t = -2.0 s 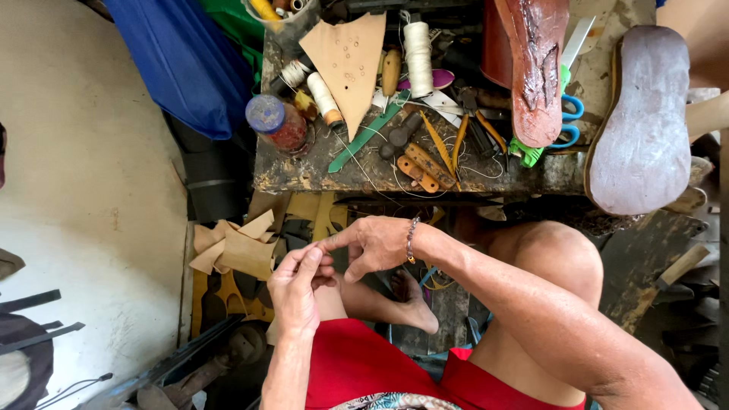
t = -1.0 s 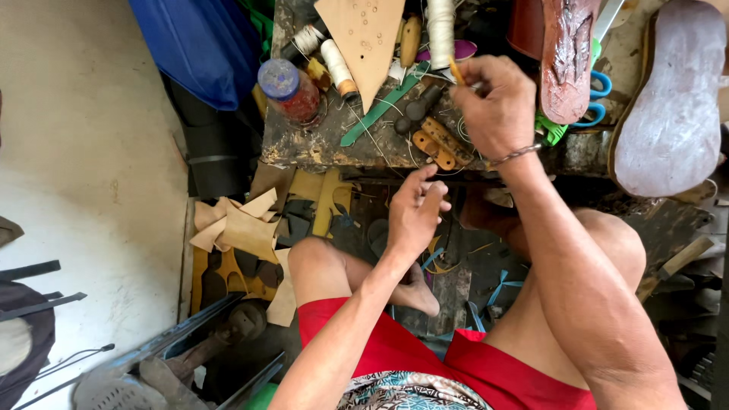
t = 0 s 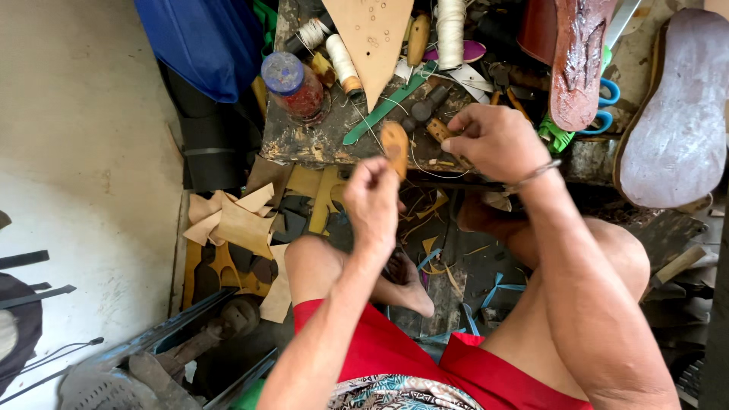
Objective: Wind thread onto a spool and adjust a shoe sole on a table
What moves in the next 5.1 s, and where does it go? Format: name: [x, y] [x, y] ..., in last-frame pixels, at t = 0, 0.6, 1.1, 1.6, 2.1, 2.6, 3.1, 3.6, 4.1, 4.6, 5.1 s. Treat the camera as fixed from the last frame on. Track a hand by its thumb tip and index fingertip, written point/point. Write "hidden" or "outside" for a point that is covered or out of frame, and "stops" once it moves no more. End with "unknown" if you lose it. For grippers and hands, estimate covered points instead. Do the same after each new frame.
black spool with white thread: [311, 34] [311, 34] [311, 34] [311, 34] [311, 34] [311, 34] [317, 35] [311, 3] [262, 5] [342, 280] outside
small oval brown leather tab: [394, 148] [374, 60] stops
worn brown rectangular block: [442, 132] [432, 120] [416, 97] [432, 114] stops
left hand: [396, 171]/[395, 167] [371, 102]/[363, 82] [314, 273]/[307, 255] [309, 263]/[318, 253] [347, 302]/[339, 293] [284, 89]/[301, 86] [318, 60]/[300, 40] [317, 29]/[297, 16] [276, 27]/[263, 41] [327, 302]/[329, 263] outside/[371, 379]
right hand: [442, 149]/[449, 135] [436, 130]/[445, 124] [417, 92]/[420, 93] [463, 71]/[470, 62] [451, 72]/[455, 64] [387, 119]/[376, 106] [389, 104]/[382, 102] [387, 107]/[382, 104] [375, 115]/[375, 112] [373, 306]/[357, 235] outside/[373, 399]

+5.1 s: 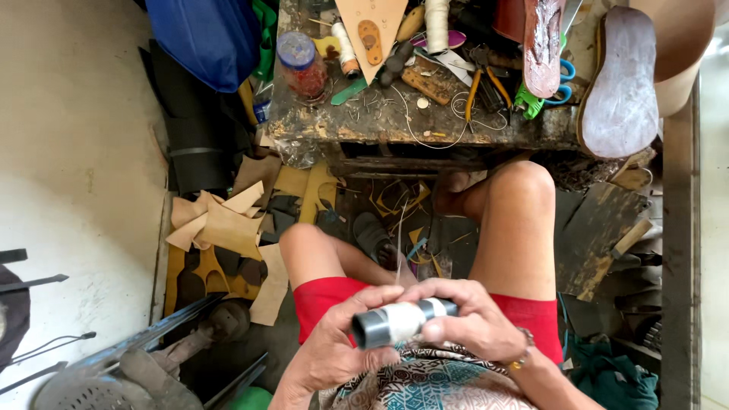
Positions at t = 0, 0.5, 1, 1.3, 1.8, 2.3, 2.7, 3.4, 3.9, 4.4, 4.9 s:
large white thread spool: [436, 23] [436, 23] [436, 23] [436, 23] [436, 23] [436, 23] [436, 23] [436, 23] [433, 12] outside [457, 81]
black spool with white thread: [402, 320] [418, 375] [426, 355] [436, 362] [447, 219] [457, 170] [453, 107] outside outside stops
triangular tan leather piece: [371, 23] [371, 23] [371, 23] [371, 23] [371, 23] [371, 23] [368, 11] [377, 83] [374, 105] [375, 90] [373, 76]
small oval brown leather tab: [370, 42] [370, 42] [370, 42] [370, 42] [370, 42] [370, 42] [370, 42] [360, 101] [356, 124] [356, 107] [355, 96]
left hand: [392, 359]/[399, 287] [350, 319]/[368, 334] [418, 301]/[420, 308] [423, 303]/[423, 318] [425, 277]/[402, 293] [376, 169]/[384, 183] [360, 76]/[377, 93] [363, 156]/[368, 158] [356, 175]/[363, 174] [341, 155]/[352, 152] [362, 168]/[334, 143]
right hand: [425, 333]/[401, 308] [449, 351]/[416, 335] [449, 358]/[435, 331] [471, 345]/[444, 306] [450, 243]/[457, 223] [473, 184]/[481, 165] [461, 116]/[465, 121] outside outside [433, 16]/outside [476, 80]/[444, 65]

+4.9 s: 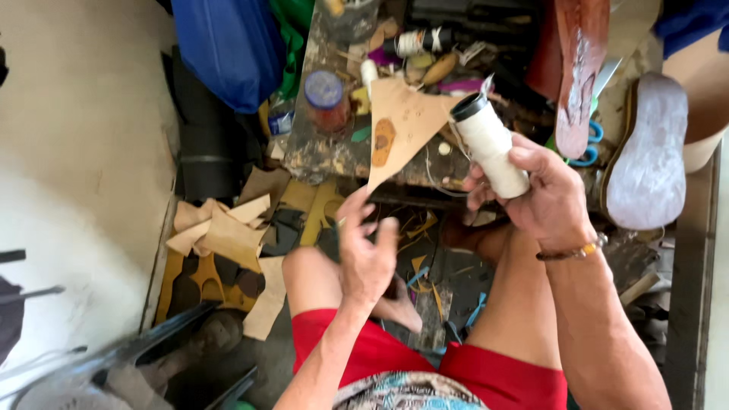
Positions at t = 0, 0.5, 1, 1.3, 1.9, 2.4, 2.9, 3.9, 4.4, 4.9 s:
large white thread spool: [491, 146] [494, 221] [488, 246] [490, 257] [505, 273] [518, 279] [508, 287] [507, 269] [518, 268] [512, 274]
left hand: [383, 219]/[357, 189] [481, 310]/[492, 296] [426, 351]/[434, 345] [371, 333]/[380, 331] [303, 312]/[308, 311] [313, 273]/[316, 262] [447, 326]/[459, 329] [364, 333]/[381, 334] [265, 320]/[281, 316] [202, 359]/[202, 364]
right hand: [515, 156]/[482, 132] [515, 247]/[487, 205] [470, 272]/[470, 233] [489, 266]/[477, 242] [518, 275]/[501, 254] [546, 274]/[519, 258] [529, 291]/[524, 259] [536, 263]/[534, 254] [548, 261]/[548, 259] [542, 262]/[547, 262]

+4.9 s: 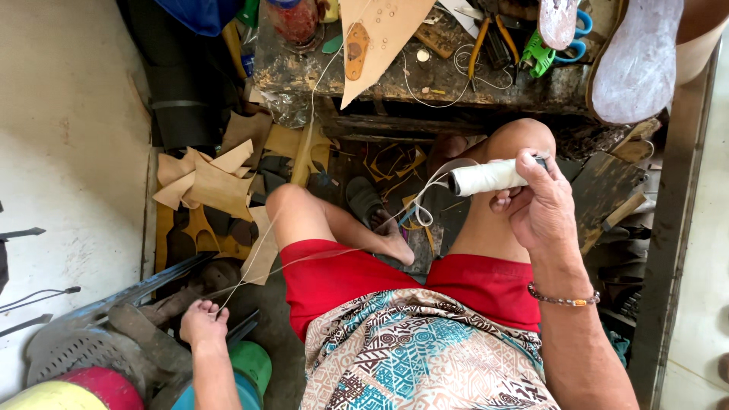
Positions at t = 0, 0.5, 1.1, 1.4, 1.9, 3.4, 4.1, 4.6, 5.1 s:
large white thread spool: [492, 177] [451, 197] [478, 195] [483, 190] [464, 181] [450, 220] [480, 216] [521, 242] [463, 264]
left hand: [200, 298]/[200, 302] [385, 223]/[369, 180] [353, 229]/[361, 228] [302, 233]/[311, 239] [295, 230]/[293, 213] [433, 255]/[416, 270] [444, 253]/[441, 261] [454, 260]/[457, 272] [433, 243]/[436, 254]
right hand: [520, 157]/[526, 159] [478, 171]/[477, 157] [504, 167]/[510, 165] [509, 164]/[519, 162] [497, 173]/[498, 169] [466, 231]/[478, 205] [512, 218]/[527, 195] [519, 307]/[523, 251] [492, 252]/[495, 220]

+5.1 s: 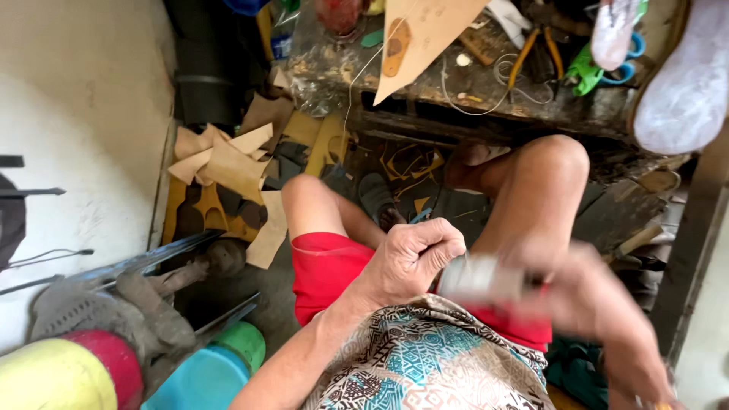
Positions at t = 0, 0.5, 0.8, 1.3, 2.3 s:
large white thread spool: [487, 280] [554, 212] [569, 240] [501, 296] [480, 323]
left hand: [467, 257]/[466, 268] [483, 288]/[464, 297] [473, 285]/[472, 296] [474, 254]/[466, 269] [471, 274]/[459, 280]
right hand: [520, 272]/[527, 240] [564, 278]/[592, 234] [572, 313]/[587, 261] [528, 291]/[544, 254] [491, 316]/[495, 296]

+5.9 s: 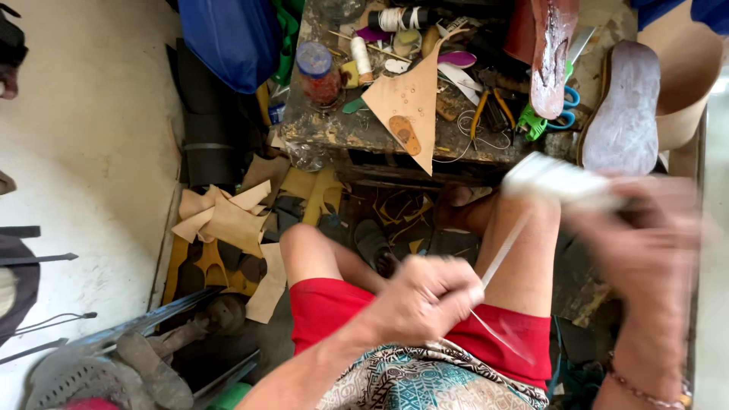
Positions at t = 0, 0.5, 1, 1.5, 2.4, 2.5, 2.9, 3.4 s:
large white thread spool: [558, 184] [476, 318] [463, 251] [464, 140] [470, 20] stops
left hand: [476, 286]/[471, 304] [449, 244]/[449, 257] [438, 252]/[430, 250] [437, 139]/[439, 149] [400, 294]/[401, 301] [395, 293]/[393, 298] stops
right hand: [585, 213]/[654, 191] [491, 314]/[491, 282] [477, 266]/[474, 249] [491, 155]/[488, 131] [505, 21]/[493, 10] [503, 23]/[496, 12] [506, 18]/[492, 15] [502, 20]/[489, 13]

